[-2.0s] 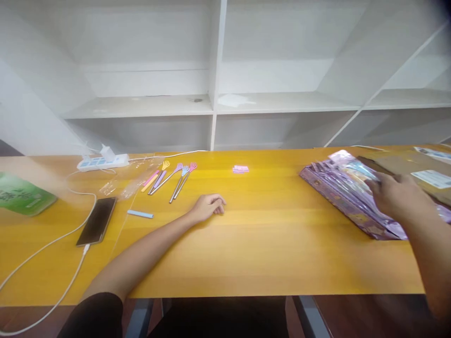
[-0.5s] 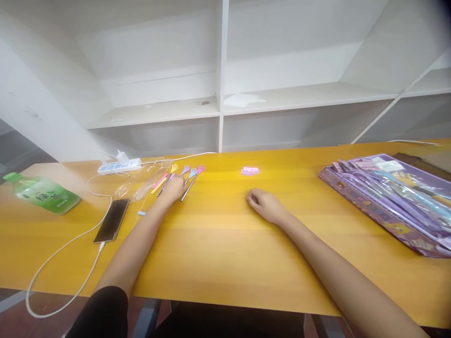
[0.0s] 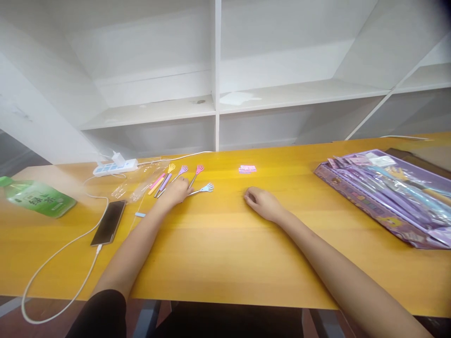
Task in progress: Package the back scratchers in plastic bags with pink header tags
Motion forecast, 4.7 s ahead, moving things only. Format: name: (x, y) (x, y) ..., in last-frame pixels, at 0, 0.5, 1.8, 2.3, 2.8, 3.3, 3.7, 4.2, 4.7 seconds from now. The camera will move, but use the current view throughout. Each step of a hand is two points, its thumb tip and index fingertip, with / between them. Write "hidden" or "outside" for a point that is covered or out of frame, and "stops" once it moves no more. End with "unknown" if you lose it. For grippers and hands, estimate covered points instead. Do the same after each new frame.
telescopic back scratcher with blue claw: (197, 192) (199, 187) (233, 203) (238, 200) (237, 201) (237, 205) (230, 213) (233, 208) (229, 213)
light blue handle grip: (141, 215) (141, 215) (194, 199) (212, 198) (209, 199) (210, 205) (219, 212) (219, 207) (219, 211)
left hand: (192, 187)/(187, 188) (196, 192)/(194, 196) (186, 203)/(189, 200) (207, 201)/(211, 198) (207, 203)/(213, 199) (208, 207)/(214, 204) (216, 215)/(222, 214) (215, 212)/(220, 209) (214, 215)/(219, 213)
right hand: (246, 197)/(249, 201) (248, 195)/(245, 196) (238, 204)/(246, 208) (243, 201)/(251, 206) (243, 203)/(248, 208) (243, 207)/(241, 206) (228, 215)/(230, 215) (235, 211)/(237, 213) (232, 216)/(233, 217)

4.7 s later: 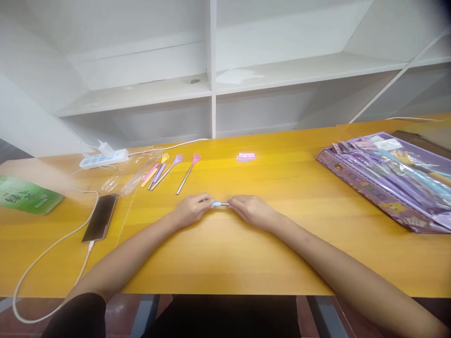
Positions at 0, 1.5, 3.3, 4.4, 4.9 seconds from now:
telescopic back scratcher with blue claw: (226, 204) (243, 196) (252, 194) (228, 195) (228, 194)
left hand: (211, 206)/(216, 203) (155, 198)/(158, 197) (163, 192)/(166, 189) (225, 197)/(221, 206) (221, 198)/(221, 198)
right hand: (230, 206)/(230, 208) (340, 196)/(330, 196) (345, 200)/(340, 196) (233, 195)/(229, 196) (233, 198)/(234, 200)

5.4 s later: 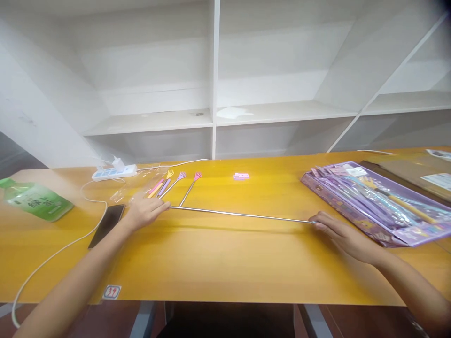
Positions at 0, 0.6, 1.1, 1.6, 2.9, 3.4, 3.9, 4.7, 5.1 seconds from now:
telescopic back scratcher with blue claw: (241, 215) (238, 214) (230, 207) (223, 214) (226, 209) (222, 220) (227, 217) stops
light blue handle grip: hidden hidden hidden hidden (210, 210) (210, 221) stops
clear plastic bag with pink header: (142, 192) (142, 192) (142, 192) (142, 192) hidden (190, 181) (183, 182) (193, 191) (191, 192)
spare clear plastic bag: hidden hidden hidden hidden hidden (192, 198) (183, 212) (177, 213) (177, 213)
left hand: (162, 205)/(168, 205) (162, 209)/(167, 208) (182, 208)/(185, 208) (217, 219)/(218, 219) unknown
right hand: (316, 222)/(316, 227) (311, 221)/(305, 219) (272, 209)/(267, 208) (227, 216)/(226, 220) (234, 209)/(232, 211) (221, 224)/(217, 211) (210, 238)/(197, 230) (216, 224)/(215, 225) (219, 221)/(219, 222)

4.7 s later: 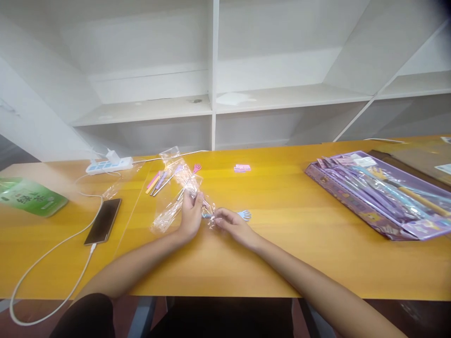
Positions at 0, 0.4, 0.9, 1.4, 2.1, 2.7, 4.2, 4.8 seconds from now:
telescopic back scratcher with blue claw: (227, 216) (227, 216) (227, 216) (227, 216) (227, 216) (227, 216) (225, 214) (272, 188)
light blue handle grip: (207, 216) (207, 216) (207, 216) (207, 216) (207, 216) hidden (208, 216) (301, 183)
clear plastic bag with pink header: (189, 186) (186, 187) (187, 190) (188, 197) (190, 200) (183, 210) (182, 196) (184, 191)
left hand: (201, 192)/(198, 196) (198, 191)/(196, 196) (203, 194)/(198, 198) (223, 221)/(221, 200) (217, 208)/(212, 193) (219, 212)/(217, 199) (207, 196)/(202, 189) (204, 193)/(201, 186)
right hand: (215, 220)/(214, 220) (219, 216)/(218, 216) (220, 214)/(223, 216) (228, 208)/(228, 210) (229, 204)/(241, 206) (236, 204)/(229, 199) (225, 217)/(222, 210) (275, 187)/(270, 188)

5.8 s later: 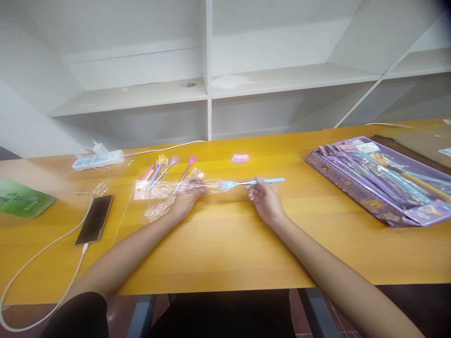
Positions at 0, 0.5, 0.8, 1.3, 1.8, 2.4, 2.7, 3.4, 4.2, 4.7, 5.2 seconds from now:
telescopic back scratcher with blue claw: (247, 183) (253, 181) (247, 183) (238, 186) (222, 188) (212, 189) (208, 190) (193, 201) (186, 200) (190, 200) (199, 189)
light blue handle grip: (268, 180) (275, 181) (269, 183) (261, 186) (239, 186) (230, 188) (225, 190) (213, 203) (205, 206) (208, 207) (209, 198)
clear plastic bag with pink header: (180, 189) (181, 189) (182, 189) (186, 190) (184, 193) (182, 193) (186, 191) (187, 199) (183, 199) (186, 197) (197, 186)
left hand: (205, 190)/(200, 181) (204, 189)/(201, 181) (204, 190)/(201, 181) (206, 192)/(202, 182) (207, 191)/(202, 186) (207, 194)/(202, 184) (208, 195)/(202, 186) (217, 205)/(213, 198) (225, 214)/(220, 205) (226, 222)/(225, 210) (214, 199)/(214, 194)
right hand: (257, 178)/(256, 182) (263, 176)/(260, 179) (257, 179)/(256, 182) (247, 183)/(244, 187) (249, 182)/(246, 183) (243, 187)/(242, 187) (239, 191)/(237, 190) (228, 209)/(230, 209) (226, 213)/(223, 214) (224, 214)/(227, 217) (236, 207)/(227, 202)

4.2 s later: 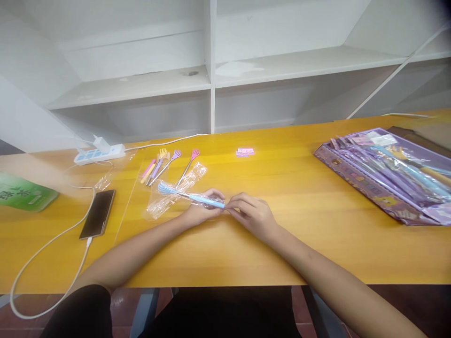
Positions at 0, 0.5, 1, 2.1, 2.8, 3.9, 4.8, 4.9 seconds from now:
telescopic back scratcher with blue claw: (188, 195) (192, 196) (201, 184) (210, 186) (213, 186) (222, 192) (232, 223) (232, 228)
light blue handle grip: (208, 202) (210, 202) (212, 194) (218, 200) (221, 203) (225, 214) (236, 246) (236, 252)
clear plastic bag with pink header: (185, 194) (188, 193) (199, 181) (207, 182) (210, 180) (220, 189) (231, 220) (230, 224)
left hand: (228, 210)/(223, 201) (229, 218)/(228, 206) (217, 194)/(217, 189) (224, 204)/(223, 200) (225, 208)/(229, 198) (226, 229)/(226, 212) (217, 199)/(216, 192) (215, 194)/(215, 185)
right hand: (229, 209)/(226, 209) (228, 210)/(230, 212) (240, 202)/(230, 198) (227, 210)/(231, 212) (224, 211)/(231, 213) (226, 223)/(226, 228) (227, 206)/(226, 204) (225, 211)/(223, 206)

